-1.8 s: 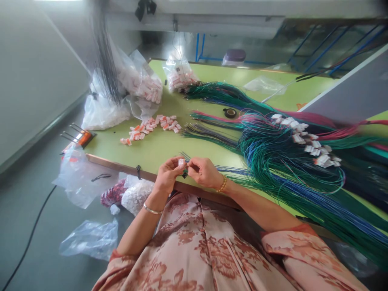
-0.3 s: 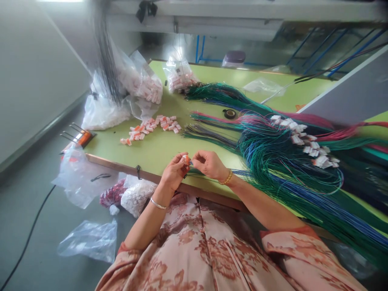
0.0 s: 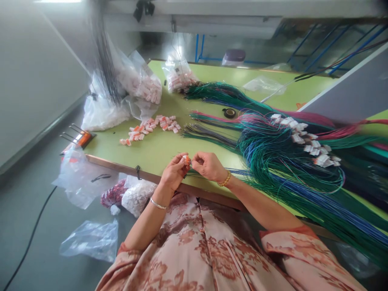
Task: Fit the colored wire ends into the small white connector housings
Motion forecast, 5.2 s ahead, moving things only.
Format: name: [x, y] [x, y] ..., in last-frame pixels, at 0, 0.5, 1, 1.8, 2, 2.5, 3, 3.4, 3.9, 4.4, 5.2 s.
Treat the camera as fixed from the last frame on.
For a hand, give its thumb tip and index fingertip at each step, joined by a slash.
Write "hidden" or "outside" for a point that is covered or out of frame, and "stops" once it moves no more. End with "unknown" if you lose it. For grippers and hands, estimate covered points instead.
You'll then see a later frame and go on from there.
small white connector housing: [186, 160] [187, 160] [188, 159] [188, 159] [190, 158] [189, 153] [192, 153] [193, 156] [194, 156] [190, 155] [192, 148]
thin blue wire: [235, 171] [234, 171] [236, 170] [229, 169] [228, 168] hidden hidden hidden hidden hidden hidden
thin dark wire: hidden hidden hidden [205, 134] [191, 135] [194, 150] [198, 156] [197, 157] [197, 157] [210, 150] hidden
thin gray wire: hidden hidden hidden hidden hidden hidden hidden hidden hidden [188, 127] [201, 144]
left hand: [187, 158]/[186, 156] [190, 159]/[186, 158] [192, 158]/[188, 157] [190, 157]/[188, 156] [191, 156]/[189, 156] [190, 151]/[189, 150] [192, 152]/[190, 150] [195, 154]/[192, 153] [197, 155]/[193, 155] [192, 151]/[190, 151] [194, 145]/[192, 145]
right hand: [192, 164]/[194, 166] [191, 164]/[194, 167] [192, 165]/[193, 167] [207, 136]/[206, 136] [194, 137]/[193, 138] [194, 150]/[195, 152] [199, 157]/[201, 161] [196, 158]/[201, 163] [197, 161]/[198, 165] [191, 129]/[191, 128] [202, 144]/[203, 146]

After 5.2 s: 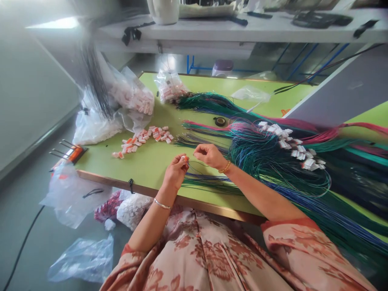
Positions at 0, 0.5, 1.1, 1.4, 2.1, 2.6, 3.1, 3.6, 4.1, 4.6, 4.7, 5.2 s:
small white connector housing: [184, 159] [187, 159] [189, 160] [191, 161] [188, 160] [190, 155] stops
thin gray wire: [193, 155] [195, 158] [194, 161] [194, 162] [205, 157] hidden hidden hidden hidden hidden hidden hidden
thin teal wire: hidden hidden hidden hidden [193, 130] [195, 138] [198, 151] [198, 153] [196, 153] [197, 150] [203, 154] hidden
left hand: [186, 157]/[184, 156] [189, 157]/[186, 156] [191, 158]/[188, 158] [194, 160]/[190, 159] [191, 158]/[188, 158] [191, 152]/[189, 152] [195, 150]/[191, 149] stops
right hand: [194, 155]/[195, 157] [194, 162]/[196, 164] [195, 163]/[195, 166] [194, 164]/[196, 167] [194, 133]/[194, 134] [196, 138]/[197, 140] [199, 154]/[200, 155] [198, 156]/[199, 157] [197, 156]/[198, 158] [199, 148]/[198, 150] [203, 138]/[202, 140] [209, 130]/[207, 131]

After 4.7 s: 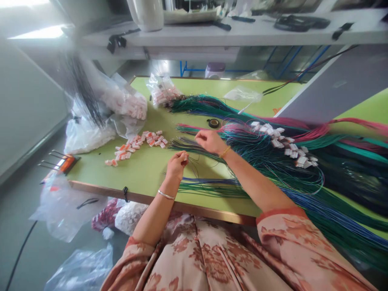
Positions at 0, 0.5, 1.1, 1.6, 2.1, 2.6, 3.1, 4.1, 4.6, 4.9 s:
small white connector housing: [185, 155] [186, 158] [186, 158] [187, 154] [193, 148] [194, 148] [192, 147] [192, 150] stops
thin colored wire: hidden [201, 130] [195, 131] [192, 139] [198, 145] [198, 147] [196, 147] [203, 151] hidden hidden
left hand: [188, 154]/[185, 154] [188, 154]/[185, 155] [187, 155]/[185, 155] [188, 152]/[186, 151] [195, 146]/[191, 145] stops
right hand: [197, 141]/[196, 143] [203, 133]/[201, 134] [198, 133]/[197, 134] [194, 140]/[194, 141] [200, 147]/[200, 147] [198, 149]/[199, 149] [197, 148]/[197, 150] [194, 128]/[192, 128] [192, 128]/[191, 128] [195, 127]/[194, 127]

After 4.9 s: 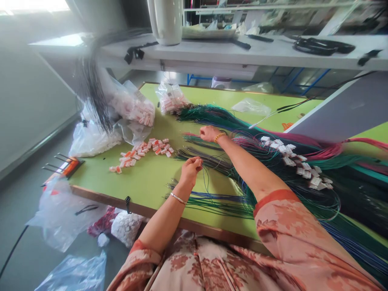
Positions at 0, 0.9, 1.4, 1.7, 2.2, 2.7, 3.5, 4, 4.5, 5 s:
thin pink wire: [200, 133] [193, 136] [203, 155] [204, 156] [203, 160] [203, 158] [209, 150] [204, 157] stops
right hand: [203, 137]/[201, 137] [195, 138]/[194, 138] [205, 156]/[204, 156] [207, 158]/[206, 158] [204, 161]/[203, 162] [205, 159]/[203, 160] [210, 152]/[211, 150] [206, 159]/[206, 159] stops

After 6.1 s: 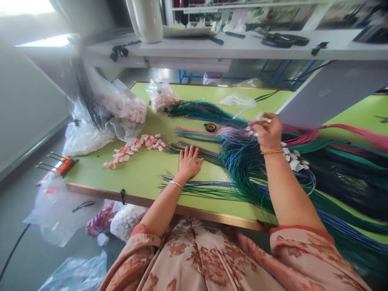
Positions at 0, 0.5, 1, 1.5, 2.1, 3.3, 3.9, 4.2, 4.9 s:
small white connector housing: hidden hidden [159, 143] [153, 152] [157, 175] [165, 179] [161, 189] [162, 190] [166, 176]
thin green wire: hidden hidden hidden [171, 187] [165, 180] [171, 181] [178, 192] [176, 193] hidden
left hand: [204, 160]/[201, 149] [188, 151]/[189, 146] [162, 150]/[165, 148] [156, 156]/[154, 150] [156, 175]/[157, 170] [167, 179]/[166, 176] [164, 190]/[163, 185] [164, 190]/[163, 185] [166, 175]/[166, 172]
right hand: [254, 125]/[262, 115] [250, 140]/[246, 131] [186, 187]/[186, 188] [175, 194]/[175, 193] [166, 184]/[168, 184] [172, 185]/[174, 188] [173, 173]/[174, 174] [172, 173]/[173, 174] [173, 177]/[176, 178]

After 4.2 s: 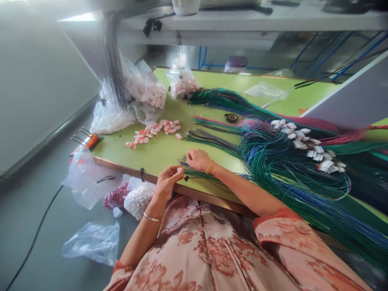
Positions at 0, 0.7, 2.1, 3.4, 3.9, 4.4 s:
small white connector housing: [181, 171] [186, 159] [189, 156] [191, 157] [191, 157] [190, 152]
thin blue wire: [186, 160] [193, 159] [193, 158] [212, 161] [212, 161] hidden
thin dark wire: hidden hidden hidden [209, 138] [201, 137] [197, 149]
left hand: [184, 171]/[182, 168] [186, 157]/[185, 155] [192, 154]/[188, 155] [193, 155]/[191, 155] [194, 154]/[192, 155] [191, 151]/[188, 149]
right hand: [189, 158]/[190, 160] [193, 160]/[195, 162] [194, 161]/[195, 164] [211, 139]/[210, 140] [202, 137]/[202, 138] [197, 149]/[198, 151]

